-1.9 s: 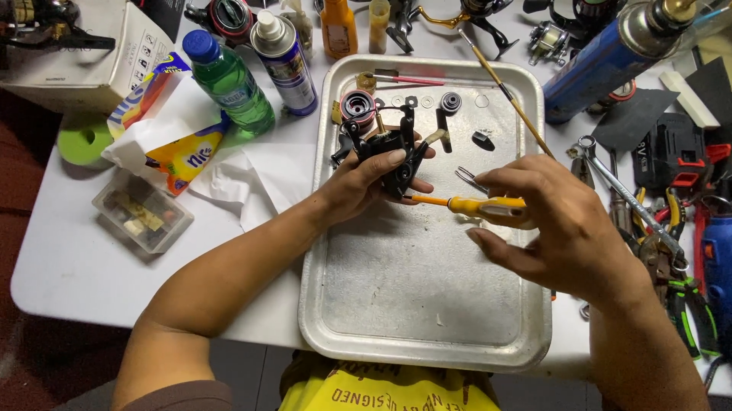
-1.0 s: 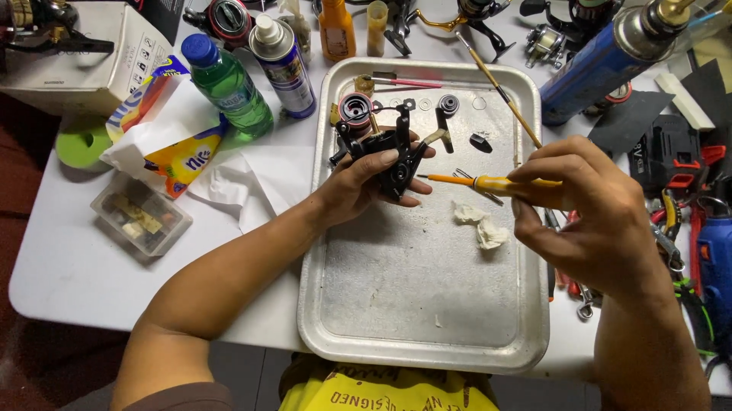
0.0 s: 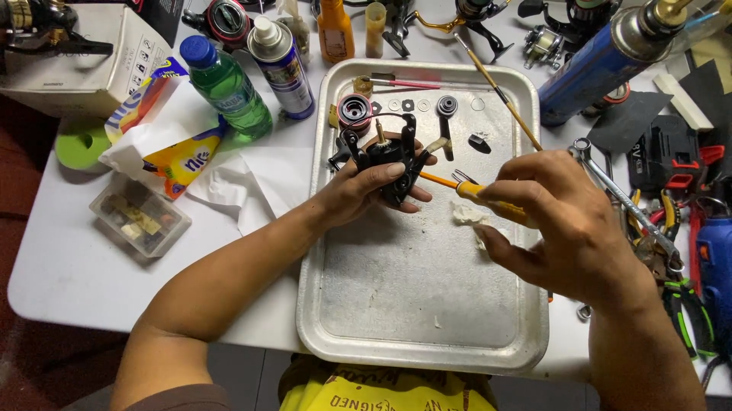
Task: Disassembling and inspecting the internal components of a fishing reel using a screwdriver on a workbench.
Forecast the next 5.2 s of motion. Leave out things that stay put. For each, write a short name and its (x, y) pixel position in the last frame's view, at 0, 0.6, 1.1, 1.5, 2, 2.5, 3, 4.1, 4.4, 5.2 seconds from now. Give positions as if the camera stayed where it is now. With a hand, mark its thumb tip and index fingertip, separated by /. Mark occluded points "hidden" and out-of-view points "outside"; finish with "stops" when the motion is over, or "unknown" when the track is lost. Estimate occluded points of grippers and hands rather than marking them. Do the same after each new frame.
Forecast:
right hand: (475, 229)/(486, 191) (492, 206)/(504, 174) (485, 213)/(502, 175) (489, 216)/(509, 171) (485, 211)/(502, 175) (483, 218)/(506, 164) (493, 200)/(505, 170) (494, 201)/(503, 159) (489, 200)/(504, 166) (497, 193)/(503, 166)

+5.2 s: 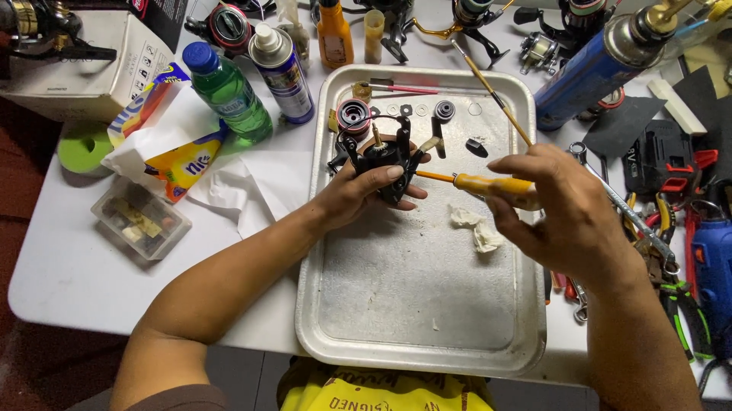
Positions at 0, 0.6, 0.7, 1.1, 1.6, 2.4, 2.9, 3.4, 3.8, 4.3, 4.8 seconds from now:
yellow-handled screwdriver: (475, 184) (476, 189) (474, 190) (474, 188) (474, 186) (476, 181) (467, 189) (460, 187) (455, 194) stops
left hand: (400, 172)/(418, 148) (401, 175)/(420, 151) (400, 174)/(419, 151) (400, 172)/(420, 149) (399, 172)/(417, 148) (398, 168)/(418, 147) (388, 157)/(415, 140) stops
right hand: (493, 196)/(498, 169) (498, 197)/(501, 166) (487, 203)/(502, 171) (484, 202)/(504, 162) (487, 202)/(502, 155) (496, 195)/(506, 153) (486, 199)/(493, 178) (477, 197)/(482, 179) (481, 226)/(485, 169) (481, 209)/(486, 178) (469, 221)/(485, 175)

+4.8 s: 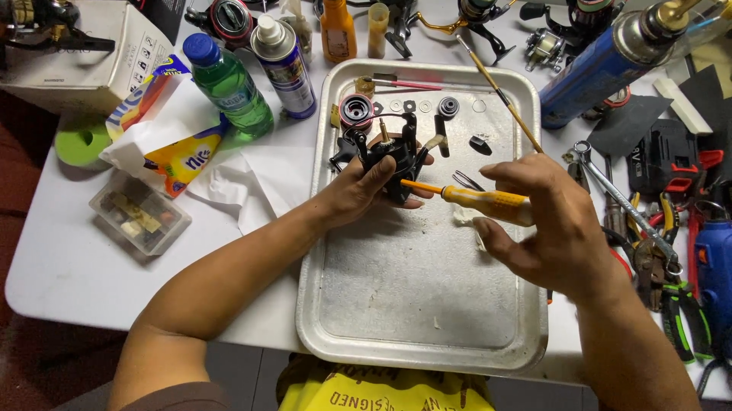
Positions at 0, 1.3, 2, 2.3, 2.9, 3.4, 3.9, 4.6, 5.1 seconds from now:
right hand: (474, 221)/(492, 175) (473, 225)/(493, 171) (490, 221)/(495, 167) (475, 230)/(503, 157) (475, 224)/(494, 172) (491, 206)/(494, 172) (467, 229)/(499, 166) (492, 227)/(498, 165) (482, 213)/(500, 166)

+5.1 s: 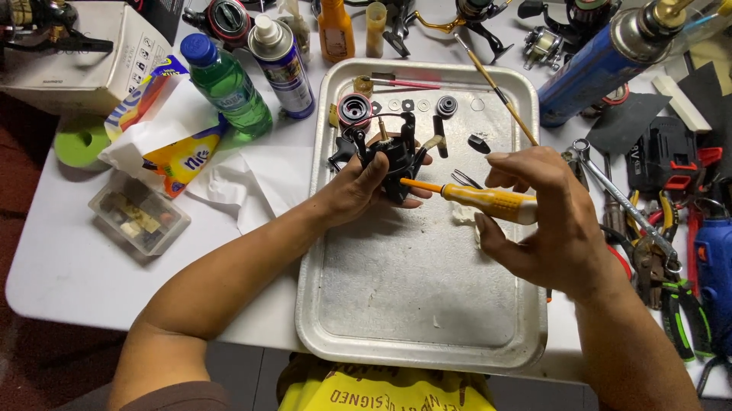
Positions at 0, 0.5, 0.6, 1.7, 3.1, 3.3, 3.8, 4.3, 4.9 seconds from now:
yellow-handled screwdriver: (464, 195) (466, 192) (465, 193) (485, 180) (483, 188) (482, 188) (483, 188) (482, 191) (475, 204)
left hand: (384, 158)/(420, 145) (384, 158)/(423, 150) (383, 156)/(422, 147) (383, 153)/(420, 141) (407, 184)/(417, 143) (404, 183)/(415, 137) (403, 181)/(419, 140) (402, 182)/(412, 137) (400, 160)/(417, 135)
right hand: (480, 211)/(497, 163) (479, 209)/(497, 167) (480, 209)/(492, 175) (504, 187)/(513, 172) (486, 216)/(507, 176) (499, 199)/(508, 172) (506, 202)/(512, 165) (500, 210)/(524, 155) (497, 210)/(509, 190)

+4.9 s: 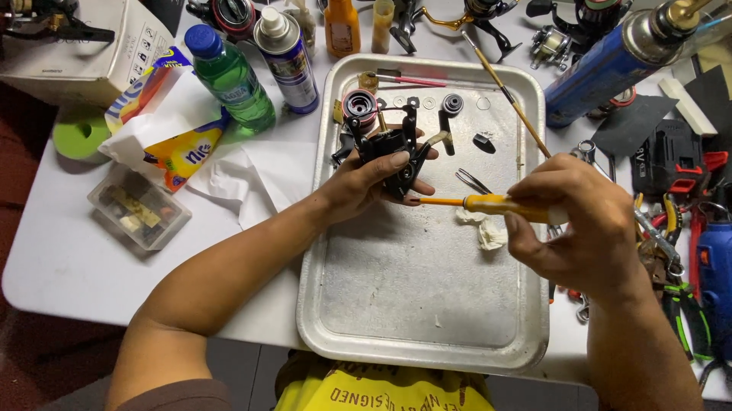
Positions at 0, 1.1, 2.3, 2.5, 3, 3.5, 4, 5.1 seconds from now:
black spinning reel body: (396, 159) (396, 158) (396, 158) (396, 157) (396, 157) (395, 156) (394, 154) (410, 184)
yellow-handled screwdriver: (484, 204) (469, 215) (472, 210) (473, 209) (473, 211) (486, 192) (425, 259) (417, 285)
left hand: (407, 158)/(423, 133) (407, 158)/(424, 134) (407, 159)/(420, 131) (406, 158)/(425, 135) (406, 158)/(423, 131) (405, 158)/(422, 129) (393, 148)/(422, 131) (401, 184)/(437, 172)
right hand: (505, 211)/(519, 191) (482, 233)/(485, 198) (487, 222)/(498, 179) (495, 221)/(494, 175) (480, 234)/(492, 189) (519, 207)/(501, 178) (448, 265)/(448, 260) (439, 192)/(436, 195)

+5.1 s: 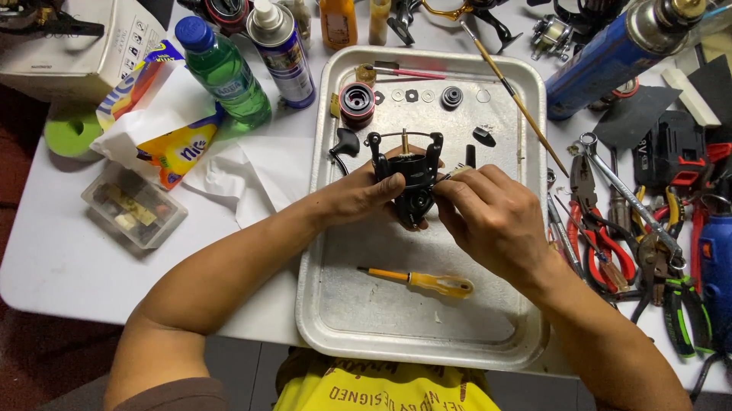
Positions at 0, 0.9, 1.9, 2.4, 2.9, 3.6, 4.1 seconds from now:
black spinning reel body: (409, 179) (400, 167) (344, 114) (332, 105) (330, 102) (354, 108) (359, 113)
black reel crank handle: (339, 159) (339, 159) (321, 201) (358, 184) (374, 177) stops
left hand: (401, 180)/(438, 167) (402, 151)/(431, 139) (329, 102)/(376, 84) (313, 89)/(364, 76) (306, 83)/(365, 72) (341, 104)/(369, 77) (351, 121)/(369, 79)
right hand: (439, 188)/(436, 191) (448, 184)/(441, 184) (347, 209)/(344, 204) (399, 209)/(399, 200) (336, 192)/(343, 192) (375, 168)/(386, 171) (385, 153)/(402, 155)

